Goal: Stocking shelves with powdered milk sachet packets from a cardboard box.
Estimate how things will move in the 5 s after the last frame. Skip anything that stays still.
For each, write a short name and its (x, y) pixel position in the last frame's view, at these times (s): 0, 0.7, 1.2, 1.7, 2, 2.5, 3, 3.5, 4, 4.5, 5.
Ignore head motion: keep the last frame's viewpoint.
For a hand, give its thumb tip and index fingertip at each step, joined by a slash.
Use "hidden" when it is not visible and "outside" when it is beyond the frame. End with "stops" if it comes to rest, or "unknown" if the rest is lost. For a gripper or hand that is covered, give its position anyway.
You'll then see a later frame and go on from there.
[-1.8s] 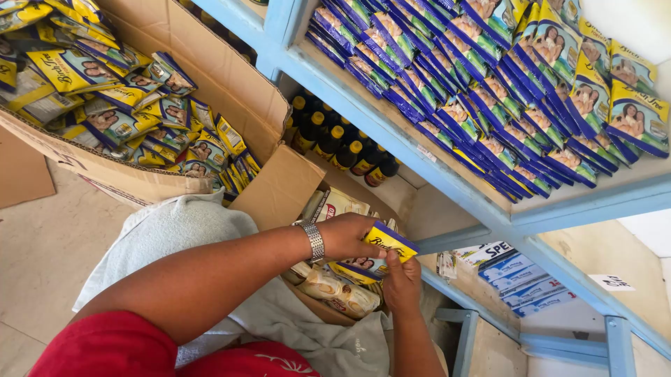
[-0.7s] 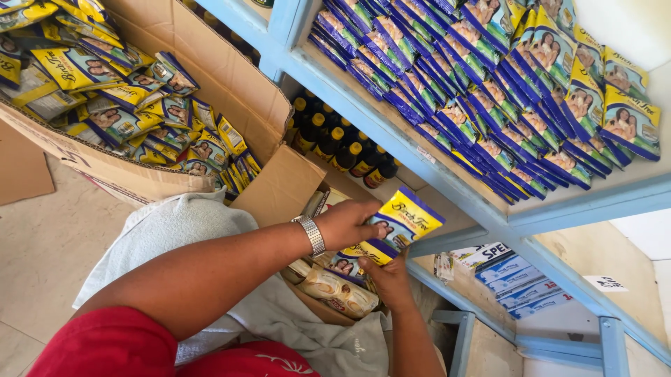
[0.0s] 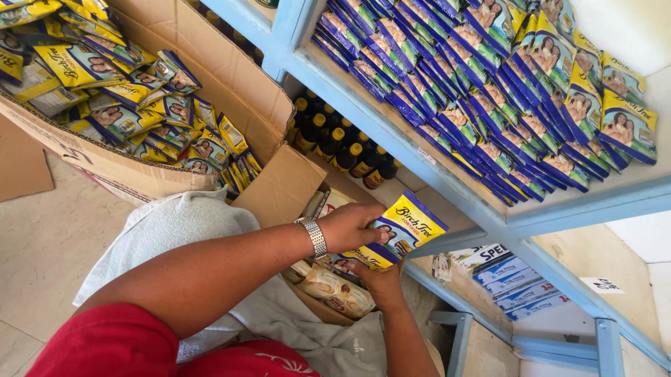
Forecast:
yellow and blue Birch Tree twin sachet: (388, 243) (390, 246) (394, 249) (423, 254) (417, 253) (412, 249) (412, 251) (401, 245) (396, 243) (392, 238) (409, 235)
left hand: (387, 238)/(379, 227) (390, 244)/(385, 232) (386, 253)/(385, 239) (378, 273)/(383, 256) (375, 278)/(381, 261) (373, 274)/(378, 260) (375, 276)/(377, 265) (379, 265)/(379, 247) (385, 252)/(379, 238) (383, 247)/(381, 233) (382, 244)/(388, 232)
right hand: (352, 266)/(359, 244) (361, 265)/(372, 241) (393, 258)/(387, 245) (450, 259)/(437, 236) (442, 252)/(430, 236) (436, 249)/(421, 235) (445, 244)/(431, 230) (425, 246)/(411, 236) (407, 254)/(404, 240) (383, 259)/(386, 242) (423, 242)/(425, 229)

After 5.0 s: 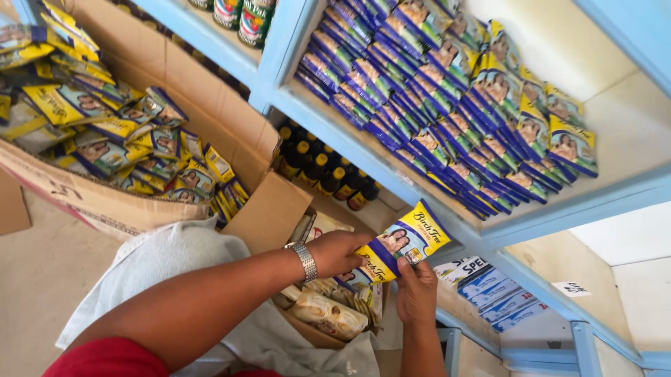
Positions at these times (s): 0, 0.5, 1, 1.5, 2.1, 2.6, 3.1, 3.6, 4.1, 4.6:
yellow and blue Birch Tree twin sachet: (390, 253) (400, 208) (444, 98) (447, 43) (431, 58) (446, 54) stops
left hand: (366, 263)/(371, 252) (370, 240)/(379, 204) (432, 130)/(443, 109) (467, 60)/(486, 32) (452, 71)/(458, 57) (235, 145)/(239, 138) (135, 113)/(148, 106) (100, 97)/(114, 80) (57, 65)/(59, 40) (81, 92)/(91, 90)
right hand: (404, 260)/(405, 248) (430, 217)/(430, 207) (490, 95)/(519, 65) (507, 18)/(517, 21) (465, 29)/(467, 13) (453, 115)/(459, 100) (327, 279)/(327, 273) (327, 281)/(327, 274) (329, 291)/(331, 281) (322, 278)/(323, 267)

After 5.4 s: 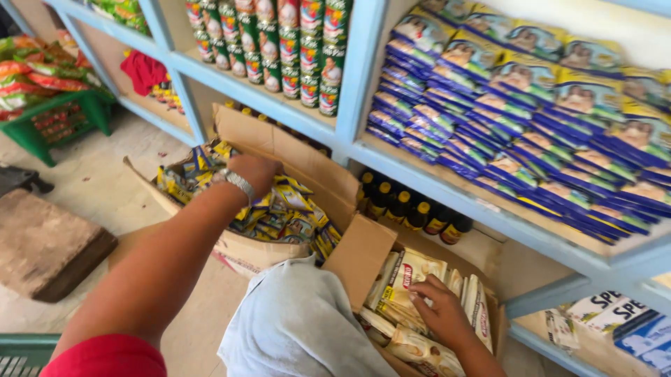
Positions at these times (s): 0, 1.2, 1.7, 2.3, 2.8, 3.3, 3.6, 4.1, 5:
left hand: (269, 177)/(276, 173) (421, 284)/(429, 276) (429, 273)/(445, 248) (439, 291)/(442, 271) (440, 290)/(440, 276) (435, 273)/(436, 259) (435, 280)/(436, 265) (430, 259)/(432, 242) (435, 285)/(431, 274)
right hand: (413, 297)/(410, 290) (434, 300)/(451, 271) (466, 281)/(478, 258) (469, 285)/(480, 262) (461, 284)/(465, 277) (438, 288)/(442, 272) (441, 290)/(448, 269) (426, 308)/(424, 298) (456, 288)/(449, 278)

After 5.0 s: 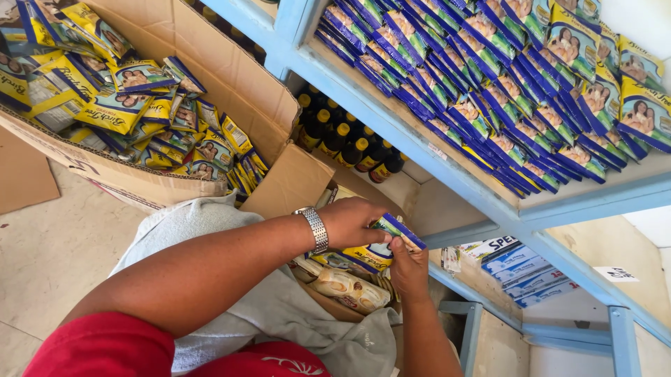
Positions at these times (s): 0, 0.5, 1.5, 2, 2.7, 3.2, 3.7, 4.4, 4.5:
yellow and blue Birch Tree twin sachet: (384, 242) (380, 240) (360, 236) (383, 219) (418, 217) (541, 134) (606, 83) (622, 61) (620, 63)
left hand: (386, 240)/(380, 227) (383, 233)/(385, 219) (372, 223)/(375, 212) (387, 207)/(388, 198) (387, 227)/(387, 216) (478, 159)/(490, 123) (549, 130)/(580, 104) (588, 100)/(623, 79) (590, 99)/(621, 80)
right hand: (398, 239)/(391, 229) (358, 261)/(356, 244) (371, 257)/(379, 248) (378, 249)/(407, 232) (445, 224)/(453, 218) (585, 147)/(657, 123) (654, 72)/outside outside outside

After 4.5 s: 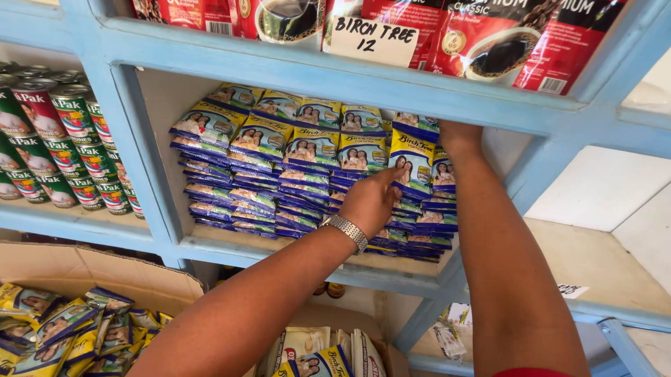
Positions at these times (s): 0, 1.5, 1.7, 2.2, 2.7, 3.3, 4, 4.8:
yellow and blue Birch Tree twin sachet: (315, 364) (315, 364) outside (335, 357) (336, 343) (330, 354) (335, 348) (331, 358)
left hand: (396, 189)/(406, 169) (289, 349)/(292, 343) (288, 374)/(295, 368) (299, 354)/(304, 357) (294, 366)/(307, 353) (297, 355)/(310, 339) (306, 372)/(311, 360) (309, 355)/(314, 351)
right hand: (436, 99)/(443, 96) outside/(316, 366) outside (342, 364)/(331, 357) (344, 360)/(333, 349) outside (333, 351)/(325, 344) outside/(314, 363)

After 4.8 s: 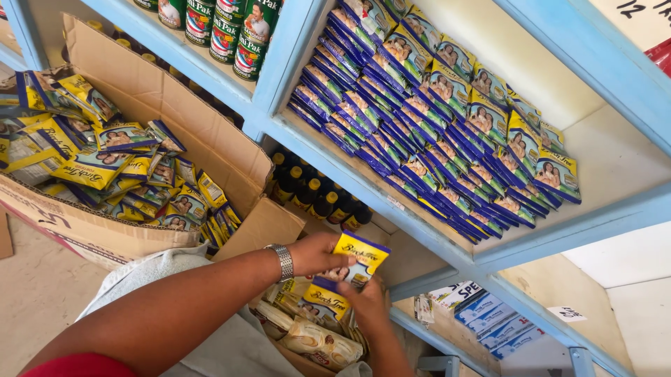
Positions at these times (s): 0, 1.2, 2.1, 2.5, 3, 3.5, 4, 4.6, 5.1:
yellow and blue Birch Tree twin sachet: (344, 275) (357, 273) (350, 260) (346, 260) (349, 260) (353, 268) (354, 267) (376, 228) (437, 93)
left hand: (351, 263)/(352, 262) (348, 283)/(352, 270) (346, 266)/(340, 250) (335, 257)/(338, 233) (335, 265)/(340, 256) (338, 259)/(340, 254) (339, 256)/(343, 252) (352, 225)/(360, 221) (390, 136)/(404, 127)
right hand: (342, 283)/(344, 272) (369, 270)/(371, 258) (359, 267)/(358, 263) (359, 270)/(355, 267) (365, 267)/(372, 252) (369, 265)/(354, 266) (355, 277)/(349, 272) (402, 228)/(399, 212) (443, 127)/(439, 102)

